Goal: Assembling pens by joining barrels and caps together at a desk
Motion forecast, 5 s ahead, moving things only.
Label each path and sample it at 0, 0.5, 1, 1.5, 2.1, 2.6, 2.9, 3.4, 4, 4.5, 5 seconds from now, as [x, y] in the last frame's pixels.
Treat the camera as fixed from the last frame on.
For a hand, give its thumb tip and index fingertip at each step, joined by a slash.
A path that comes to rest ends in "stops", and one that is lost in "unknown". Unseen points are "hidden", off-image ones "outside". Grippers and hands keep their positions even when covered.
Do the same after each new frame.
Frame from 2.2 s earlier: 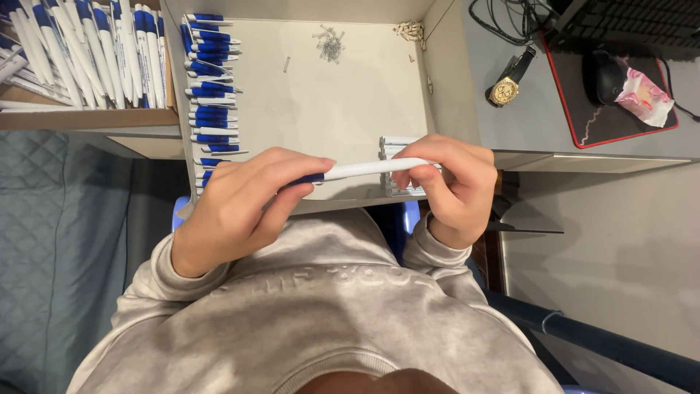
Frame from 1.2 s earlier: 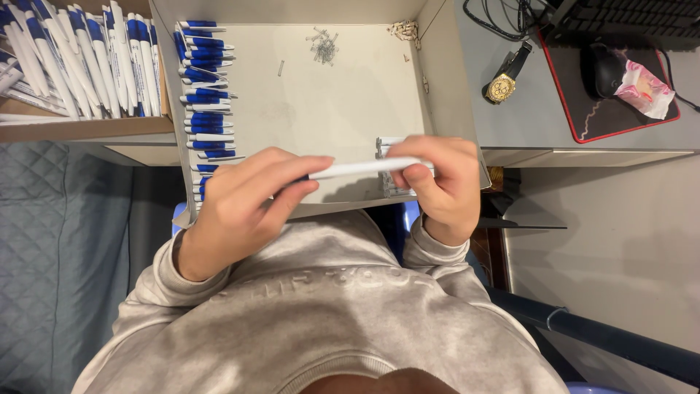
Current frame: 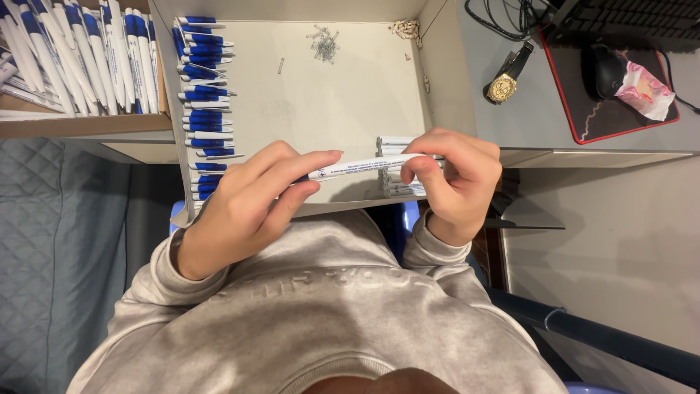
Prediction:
white pen with blue cap: [359, 166] [357, 168] [359, 169] [351, 165] [353, 168] [354, 161] [348, 159] [347, 162] [351, 163] [355, 154] [353, 153]
left hand: [315, 184]/[333, 155] [319, 180]/[339, 154] [324, 180]/[331, 164] [316, 174]/[320, 160] [326, 180]/[334, 156] [323, 171]/[327, 156] [316, 167]/[322, 154] [322, 174]/[327, 156] [325, 178]/[330, 154] [309, 169]/[317, 140] [301, 164]/[312, 146]
right hand: [416, 155]/[407, 164] [427, 157]/[424, 183] [425, 161]/[406, 149] [391, 160]/[399, 157] [403, 152]/[395, 161] [402, 156]/[393, 151] [386, 155]/[394, 150] [391, 148]/[392, 152] [404, 147]/[401, 167] [404, 146]/[402, 145] [398, 149]/[403, 141]

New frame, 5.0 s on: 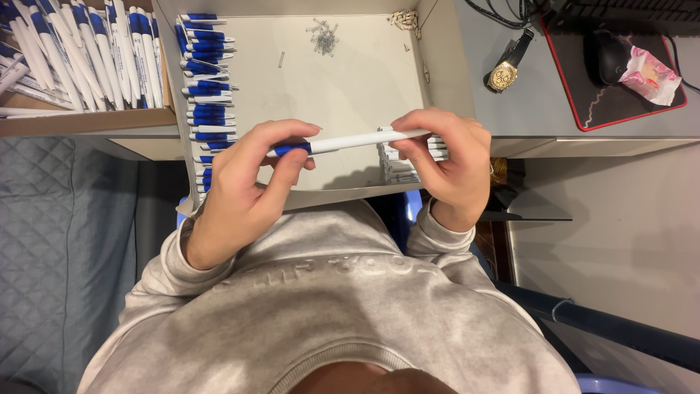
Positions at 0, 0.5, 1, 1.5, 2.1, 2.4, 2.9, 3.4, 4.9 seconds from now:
left hand: [301, 152]/[311, 133] [316, 160]/[318, 140] [319, 163]/[326, 147] [317, 164]/[317, 137] [301, 153]/[305, 140] [300, 153]/[304, 140] [305, 159]/[310, 150] [304, 163]/[306, 150] [60, 29]/[52, 34]
right hand: [396, 135]/[401, 127] [398, 135]/[402, 130] [414, 141]/[410, 154] [405, 132]/[400, 138] [404, 135]/[406, 130] [400, 138]/[401, 131] [415, 145]/[406, 153] [410, 146]/[406, 155] unknown

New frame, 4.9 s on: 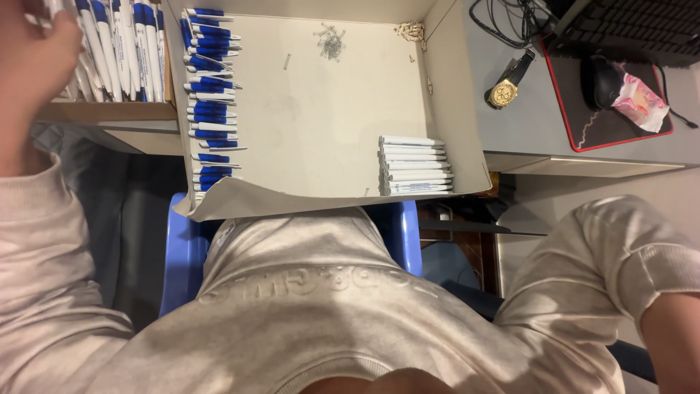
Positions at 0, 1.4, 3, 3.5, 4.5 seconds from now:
left hand: [60, 14]/[51, 19] [132, 27]/[129, 24] [210, 20]/[206, 12] [263, 150]/[260, 150] [251, 184]/[251, 190]

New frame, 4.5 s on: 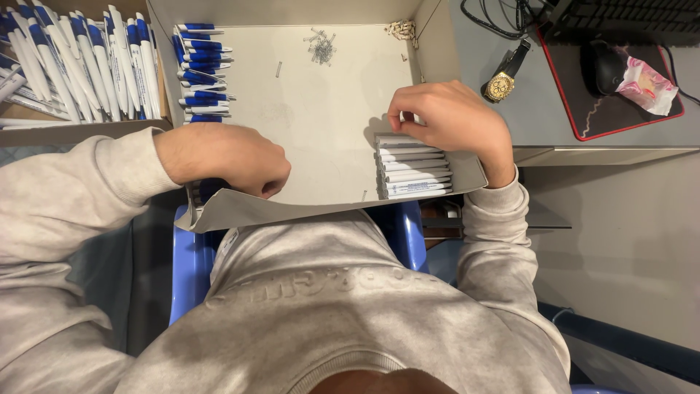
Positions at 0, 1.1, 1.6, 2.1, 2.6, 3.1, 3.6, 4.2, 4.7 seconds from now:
blue pen cap with refill: hidden hidden [286, 70] [288, 82] [293, 79] [290, 77] [294, 83] [286, 61] [288, 70]
white pen barrel: hidden hidden hidden hidden hidden hidden [406, 139] [396, 129] [396, 128]
left hand: [250, 191]/[251, 197] [292, 117]/[286, 109] [284, 84]/[265, 71] [272, 86]/[258, 88] [260, 79]/[259, 86] [259, 78]/[257, 85] [275, 83]/[262, 88] [264, 73]/[260, 73] [254, 76]/[256, 86]
right hand: [403, 128]/[403, 128] [406, 121]/[405, 126] [405, 122]/[405, 127] [400, 124]/[395, 122] [405, 124]/[399, 125] [401, 134]/[405, 141] [401, 132]/[406, 142] [405, 126]/[407, 132] [405, 126]/[406, 132]

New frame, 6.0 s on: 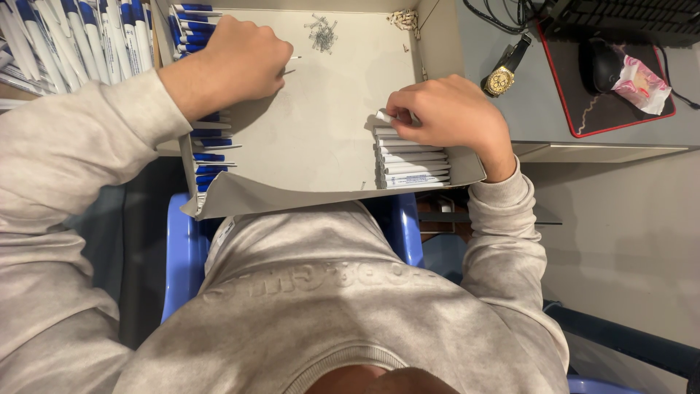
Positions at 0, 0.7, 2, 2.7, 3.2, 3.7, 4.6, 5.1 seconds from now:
blue pen cap with refill: [292, 57] [291, 62] [295, 77] [297, 63] [326, 97] [337, 124] [346, 115] [345, 116]
white pen barrel: [396, 119] [397, 118] [395, 120] [405, 108] [405, 93] [399, 113] [403, 129] [405, 131]
left hand: [275, 73]/[267, 68] [281, 84]/[273, 74] [281, 98]/[276, 85] [286, 84]/[282, 53] [325, 110]/[325, 79] [346, 119]/[353, 96] [335, 91]/[317, 108] [338, 106]/[326, 104]
right hand: [405, 120]/[407, 123] [404, 119]/[409, 123] [406, 120]/[407, 124] [410, 113]/[407, 105] [388, 110]/[391, 95] [373, 120]/[359, 119] [364, 120]/[354, 118] [364, 116]/[355, 117]

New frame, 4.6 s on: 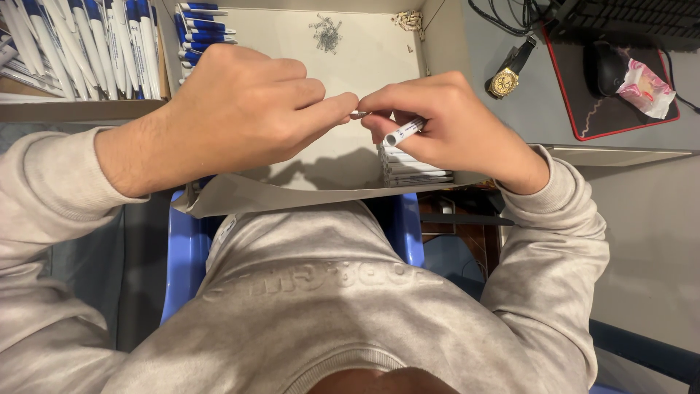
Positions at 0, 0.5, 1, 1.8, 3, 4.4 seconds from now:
white pen barrel: [407, 130] [409, 132] [414, 131] [396, 132] [376, 117] [341, 121]
left hand: [339, 91]/[321, 108] [342, 106]/[330, 104] [330, 98]/[324, 97] [334, 111]/[314, 115] [333, 109]/[320, 109] [333, 115]/[293, 112]
right hand: [368, 120]/[358, 119] [368, 116]/[360, 117] [368, 115]/[364, 113] [355, 139]/[364, 127] [355, 129]/[356, 117] [395, 38]/[408, 39]

